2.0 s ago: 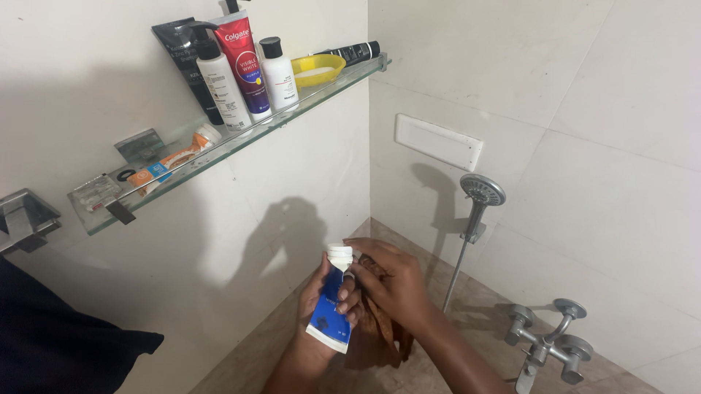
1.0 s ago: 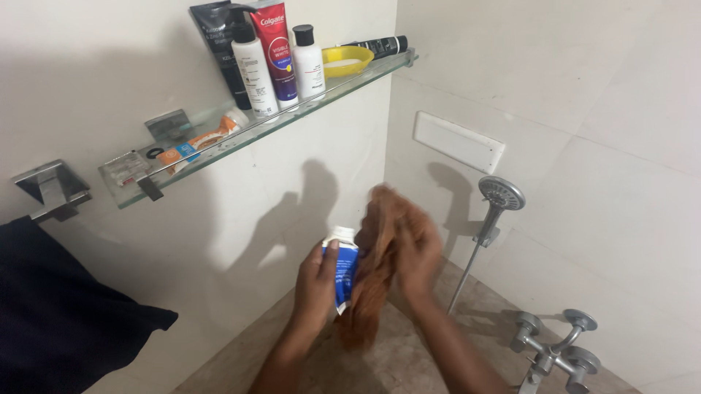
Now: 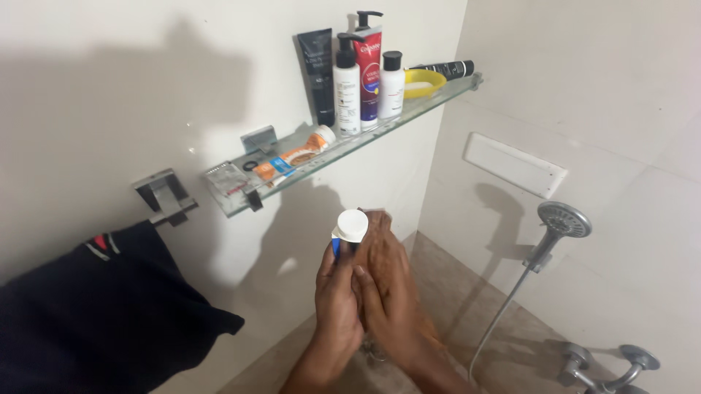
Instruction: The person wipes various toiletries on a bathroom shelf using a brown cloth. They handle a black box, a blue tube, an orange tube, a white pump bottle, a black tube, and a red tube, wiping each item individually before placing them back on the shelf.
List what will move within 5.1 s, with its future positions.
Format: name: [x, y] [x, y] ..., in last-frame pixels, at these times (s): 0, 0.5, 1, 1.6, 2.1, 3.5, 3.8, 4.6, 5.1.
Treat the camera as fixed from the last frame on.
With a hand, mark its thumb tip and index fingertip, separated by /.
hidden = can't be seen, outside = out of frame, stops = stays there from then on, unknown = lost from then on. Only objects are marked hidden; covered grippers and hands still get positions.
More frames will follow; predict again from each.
blue tube with white cap: [344, 241] [305, 239] outside hidden outside hidden hidden hidden hidden
brown cloth: [378, 235] [380, 272] [226, 129] outside outside [413, 241] [365, 212] [476, 263] [393, 252]
orange tube with white cap: [294, 155] [294, 155] [294, 155] [294, 155] [294, 155] [271, 128] [310, 168] [401, 260] [368, 261]
left hand: [342, 246]/[354, 225] [280, 223]/[299, 202] outside unknown
right hand: [378, 265]/[378, 237] [371, 246]/[373, 245] [194, 66]/[173, 16] unknown

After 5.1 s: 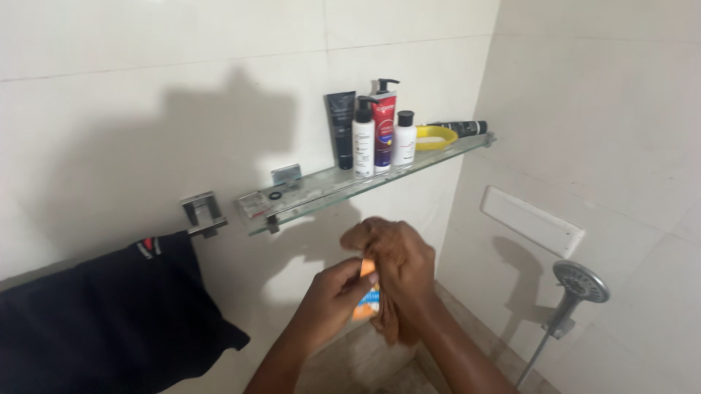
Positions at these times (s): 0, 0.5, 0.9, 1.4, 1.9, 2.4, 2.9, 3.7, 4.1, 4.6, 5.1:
brown cloth: [386, 279] [364, 251] [312, 236] [318, 243] [281, 231] [296, 224] [319, 228] [267, 256] [311, 245] [281, 252] [302, 240]
orange tube with white cap: [368, 290] [203, 259] [240, 169] [251, 173] [199, 156] [205, 156] [182, 147] [177, 144] [173, 153] [162, 140] [176, 136]
small black ring: [275, 196] [275, 196] [275, 179] [276, 156] [277, 131] [247, 146] [236, 150] [230, 144] [224, 155] [214, 143] [222, 144]
small red and white sachet: [255, 205] [255, 205] [262, 202] [269, 201] [257, 135] [260, 144] [243, 144] [239, 140] [236, 153] [228, 139] [239, 139]
left hand: [375, 278]/[373, 284] [227, 248]/[226, 233] [232, 192]/[236, 179] [251, 189]/[257, 178] [238, 140]/[247, 136] [244, 155]/[248, 154] [225, 150]/[228, 143] [222, 147]/[227, 144] [216, 156]/[220, 150] [208, 146]/[212, 138] [218, 145]/[225, 138]
right hand: [379, 241]/[378, 233] [333, 178]/[333, 158] [275, 198]/[280, 183] [276, 199]/[276, 181] [286, 136]/[279, 129] [262, 176]/[256, 148] [316, 153]/[316, 127] [250, 218]/[226, 214] [316, 180]/[304, 178] [242, 214]/[228, 212] [267, 202]/[261, 199]

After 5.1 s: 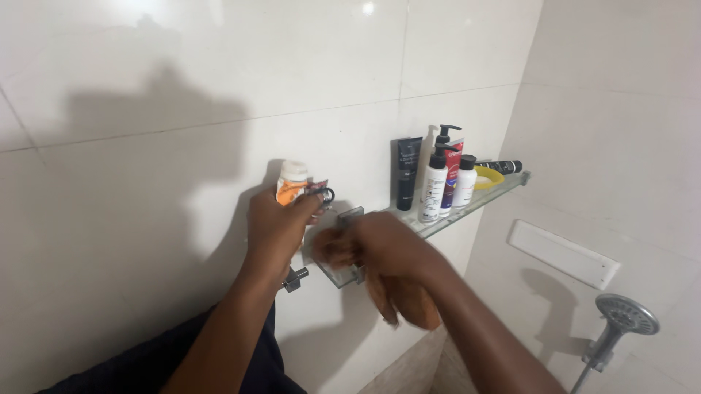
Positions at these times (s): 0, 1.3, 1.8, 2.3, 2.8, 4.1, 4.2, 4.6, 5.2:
brown cloth: [392, 290] [487, 264] [485, 271] [505, 286] [516, 300] [558, 318] [560, 318] [554, 347] [575, 346]
orange tube with white cap: [290, 192] [366, 216] [388, 215] [375, 223] [361, 232] stops
white pump bottle: [433, 192] [433, 192] [433, 192] [433, 192] [442, 183] [533, 288] [530, 278] [536, 292] [571, 319]
small black ring: [325, 196] [391, 239] [400, 243] stops
small red and white sachet: [317, 186] [384, 226] hidden hidden hidden [383, 238] stops
left hand: [318, 197]/[317, 188] [387, 236]/[373, 221] [398, 218]/[372, 221] [434, 199]/[415, 196] [453, 186]/[434, 184] [543, 285]/[537, 270] [536, 278]/[538, 266] [539, 292]/[530, 274] [570, 320]/[552, 292]
right hand: [352, 251]/[342, 247] [508, 239]/[517, 220] [512, 246]/[518, 226] [532, 262]/[536, 243] [539, 288]/[536, 268] [548, 315]/[542, 290] [560, 334]/[551, 300] [551, 331]/[539, 298] [580, 339]/[541, 324]

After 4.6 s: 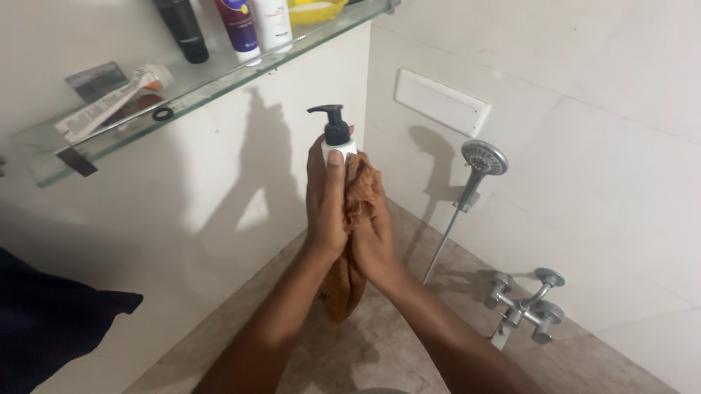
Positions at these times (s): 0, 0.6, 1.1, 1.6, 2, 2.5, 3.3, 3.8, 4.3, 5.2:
brown cloth: [359, 213] [390, 207] [379, 265] [362, 248] [360, 198] [345, 270] [304, 257] [312, 262] [350, 237] [364, 192]
white pump bottle: [338, 155] [368, 182] [372, 204] [323, 170] [346, 160] [323, 188] [282, 165] [264, 171] [307, 165] [303, 194]
left hand: [333, 156]/[345, 134] [359, 185]/[361, 153] [382, 201]/[389, 188] [352, 167]/[330, 154] [335, 188]/[355, 169] [302, 175]/[329, 162] [292, 156]/[300, 149] [251, 147]/[273, 151] [278, 147]/[308, 146] [355, 210]/[345, 180]
right hand: [356, 197]/[351, 162] [391, 201]/[363, 189] [406, 199]/[374, 212] [374, 242]/[364, 222] [355, 210]/[346, 175] [353, 231]/[353, 203] [324, 211]/[310, 209] [324, 239]/[317, 234] [349, 237]/[350, 204] [361, 200]/[347, 143]

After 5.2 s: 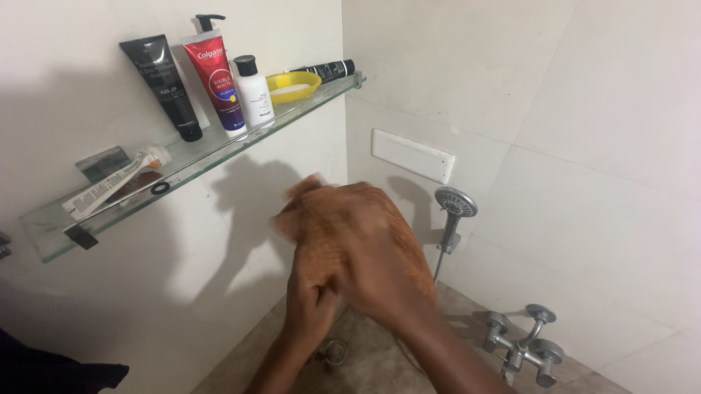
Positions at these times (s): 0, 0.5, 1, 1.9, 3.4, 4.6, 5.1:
brown cloth: [340, 246] [318, 278] [301, 217] [298, 241] [322, 270] [329, 285] [358, 275]
white pump bottle: [288, 251] [287, 264] [290, 248] [279, 237] [270, 228] [303, 234] [313, 233]
left hand: [336, 262]/[325, 235] [296, 265]/[285, 236] [285, 256]/[287, 247] [280, 245]/[300, 244] [277, 230]/[288, 214] [300, 203]/[316, 209] [300, 212]/[317, 219]
right hand: [338, 253]/[322, 205] [316, 261]/[310, 250] [270, 208]/[268, 208] [299, 251]/[300, 226] [300, 271]/[305, 259] [364, 248]/[333, 248] [355, 280]/[348, 273]

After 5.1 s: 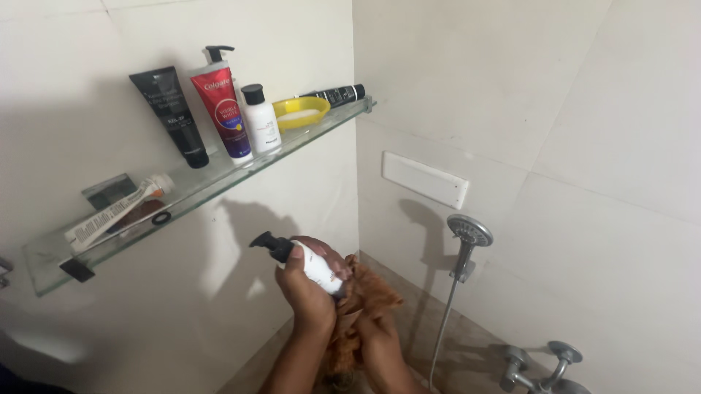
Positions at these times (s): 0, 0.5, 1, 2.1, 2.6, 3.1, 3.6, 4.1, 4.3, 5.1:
brown cloth: [361, 306] [376, 333] [387, 317] [395, 284] [385, 287] [370, 239] [354, 249] [318, 300] [294, 286] [212, 280]
white pump bottle: [312, 268] [346, 283] [360, 278] [342, 271] [352, 270] [356, 275] [337, 261] [271, 244] [212, 215] [104, 156]
left hand: [299, 246]/[317, 253] [340, 253]/[345, 266] [366, 248]/[370, 261] [373, 261]/[362, 238] [331, 269]/[326, 226] [345, 300]/[338, 242] [318, 281]/[322, 237] [280, 246]/[283, 235] [222, 215]/[227, 206] [119, 162]/[106, 139]
right hand: [359, 312]/[352, 304] [370, 318]/[369, 297] [385, 297]/[377, 288] [375, 291]/[369, 266] [371, 286]/[356, 256] [376, 257]/[354, 243] [363, 260]/[340, 228] [309, 246]/[308, 248] [293, 237]/[298, 226] [176, 186]/[175, 153]

